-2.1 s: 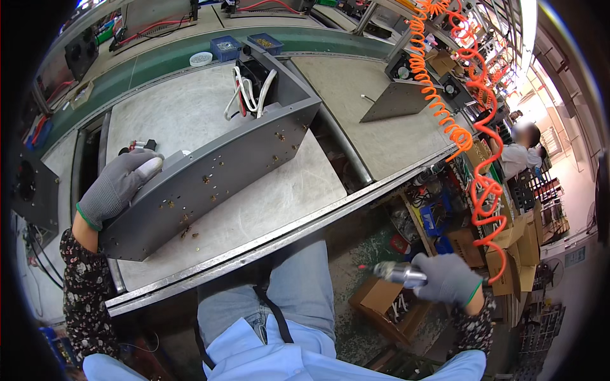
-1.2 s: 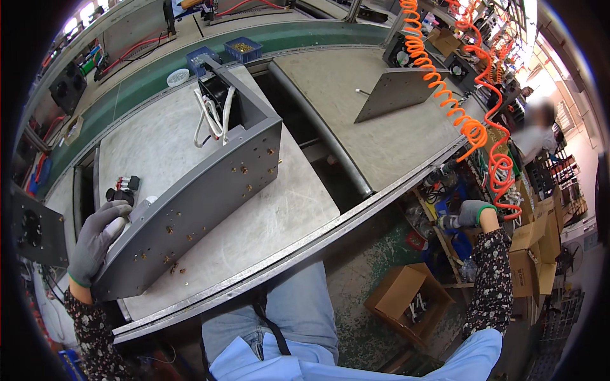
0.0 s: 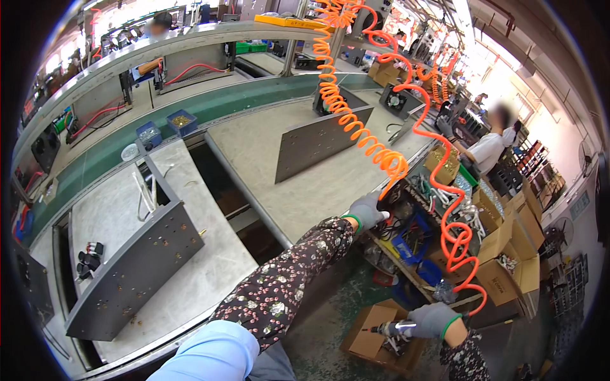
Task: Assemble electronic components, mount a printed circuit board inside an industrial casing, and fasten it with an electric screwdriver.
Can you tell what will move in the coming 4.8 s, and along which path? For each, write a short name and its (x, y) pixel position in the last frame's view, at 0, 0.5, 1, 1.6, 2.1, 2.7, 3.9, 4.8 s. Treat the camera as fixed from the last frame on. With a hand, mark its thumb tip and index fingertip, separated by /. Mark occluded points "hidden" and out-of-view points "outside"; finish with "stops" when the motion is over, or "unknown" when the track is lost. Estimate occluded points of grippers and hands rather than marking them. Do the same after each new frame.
gray metal casing with fan: (141, 262) (141, 262) (141, 262) (141, 262) (141, 262) (141, 262) (171, 232) (176, 249)
power screwdriver with red coiled hose: (405, 330) (407, 295) (345, 224) hidden hidden hidden hidden hidden
power screwdriver with orange coiled hose: (379, 217) (334, 248) (314, 243) (321, 256) (340, 248) (320, 259) stops
left hand: (384, 214)/(378, 192) (341, 226)/(336, 224) (321, 233)/(317, 233) (345, 247)/(344, 238) (168, 329)/(159, 317) (159, 323)/(145, 313) (160, 316)/(156, 310) (76, 345)/(68, 336)
right hand: (404, 332)/(415, 326) (395, 299)/(410, 289) (348, 210)/(346, 208) (325, 275)/(329, 254) (343, 253)/(351, 244) (159, 314)/(149, 304) (206, 144)/(209, 128) (205, 146)/(209, 134)

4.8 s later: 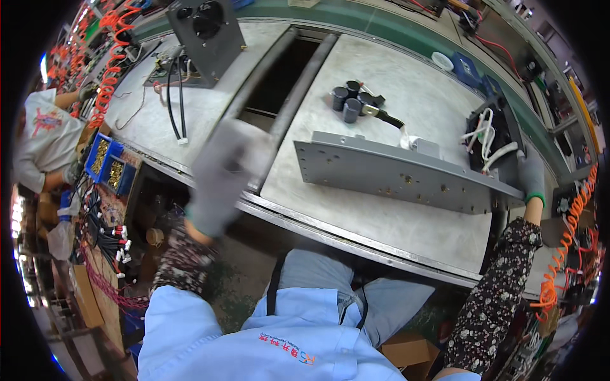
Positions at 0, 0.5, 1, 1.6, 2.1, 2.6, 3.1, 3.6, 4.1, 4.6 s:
gray metal casing with fan: (424, 176) (427, 173) (442, 230) (451, 215) (448, 211) (441, 201) stops
circuit board with four black capacitors: (355, 100) (355, 100) (355, 100) (355, 100) (355, 100) (358, 92) (480, 145) (439, 257) stops
left hand: (259, 155)/(261, 139) (367, 136)/(354, 112) (330, 279)/(321, 254) (343, 238)/(342, 227) (346, 164)/(342, 150) (360, 106)/(348, 78) (469, 185)/(457, 115) (425, 273)/(431, 237) (425, 271)/(436, 242) (446, 227)/(447, 215)
right hand: (517, 151)/(522, 144) (517, 151)/(521, 153) (530, 242)/(533, 239) (504, 262)/(511, 261) (487, 249)/(497, 252) (445, 273)/(460, 268) (414, 256)/(463, 233) (440, 288)/(444, 254) (413, 266)/(449, 254) (420, 262)/(465, 256)

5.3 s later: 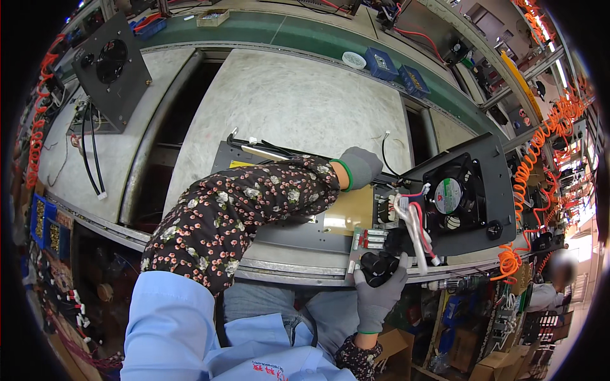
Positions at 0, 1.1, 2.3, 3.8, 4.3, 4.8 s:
circuit board with four black capacitors: (376, 260) (373, 262) (360, 209) (349, 216) (353, 214) (346, 198)
left hand: (361, 174)/(364, 174) (356, 168)/(354, 167) (363, 186)/(359, 179) (361, 185)/(353, 185) (360, 186)/(350, 183) (359, 171)/(350, 161)
right hand: (360, 273)/(404, 253) (361, 277)/(391, 255) (343, 220)/(393, 204) (309, 232)/(350, 224) (320, 231)/(368, 223) (337, 239)/(370, 223)

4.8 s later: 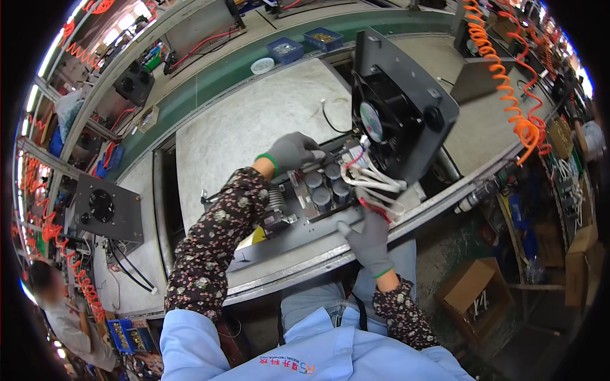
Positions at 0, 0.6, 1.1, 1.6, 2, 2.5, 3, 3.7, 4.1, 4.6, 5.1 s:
green circuit board with yellow transformers: hidden hidden hidden hidden hidden hidden (515, 330) (405, 276) (364, 253) (275, 272) (264, 255)
left hand: (323, 155)/(314, 151) (315, 186)/(323, 148) (319, 170)/(326, 137) (326, 163)/(326, 137) (312, 173)/(300, 137) (297, 193)/(289, 170) (301, 208)/(285, 186) (303, 212)/(289, 188) (306, 271)/(305, 232) (252, 283)/(261, 258) (211, 231)/(232, 228)
right hand: (340, 224)/(361, 193) (416, 282)/(429, 268) (456, 370)/(461, 374) outside (526, 303)/(531, 311) (519, 333)/(526, 330) (514, 333)/(524, 316) (410, 282)/(415, 254) (367, 260)/(384, 234) (292, 279)/(299, 254) (268, 260)/(281, 246)

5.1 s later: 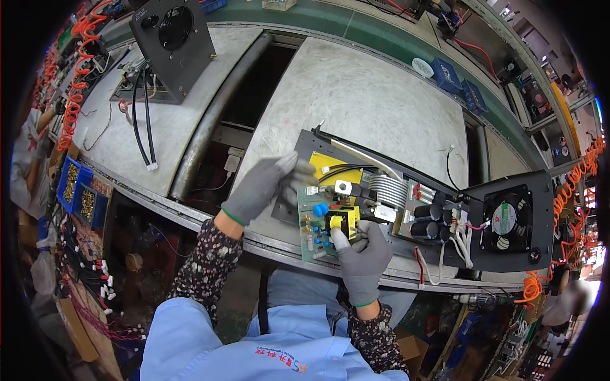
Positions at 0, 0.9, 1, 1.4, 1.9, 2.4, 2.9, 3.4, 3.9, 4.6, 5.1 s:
green circuit board with yellow transformers: (329, 224) (333, 215) (331, 213) (330, 208) (328, 188) (332, 187) (333, 185) (331, 187) (329, 189) (326, 192) (331, 193)
left hand: (299, 160)/(311, 172) (321, 159)/(319, 153) (323, 157)/(318, 152) (322, 156)/(321, 149) (302, 142)/(301, 145) (307, 171)/(309, 168) (304, 169)/(306, 166) (302, 170)/(303, 172) (298, 173)/(300, 173) (300, 167)/(298, 172) (307, 168)/(303, 174)
right hand: (332, 232)/(352, 228) (336, 224)/(353, 224) (334, 223)/(350, 223) (330, 218)/(348, 220) (323, 198)/(342, 203) (329, 195)/(345, 203) (325, 197)/(341, 206) (401, 175)/(399, 170) (362, 172)/(362, 169) (363, 172)/(361, 171) (320, 157)/(333, 136)

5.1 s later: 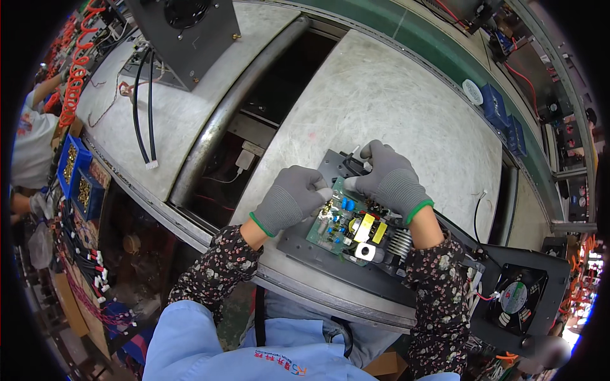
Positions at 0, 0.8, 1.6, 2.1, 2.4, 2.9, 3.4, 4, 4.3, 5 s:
power screwdriver with orange coiled hose: (473, 350) (473, 350) (473, 350) (473, 350) (470, 347) outside (481, 361) (484, 328) (514, 310) (519, 273)
green circuit board with yellow transformers: (351, 225) (356, 224) (363, 221) (353, 217) stops
left hand: (330, 191)/(323, 195) (332, 189)/(322, 194) (314, 216)/(321, 196) (297, 202)/(301, 187) (303, 200)/(307, 187) (312, 211)/(315, 194) (309, 214)/(314, 195) (386, 288)/(412, 265) stops
right hand: (346, 182)/(366, 157) (352, 180)/(371, 154) (436, 297)/(445, 270) (441, 354)/(446, 346) (459, 333)/(460, 329) outside (447, 322)/(478, 311) (449, 295)/(478, 283) (495, 276)/(523, 262) (497, 243)/(527, 228)

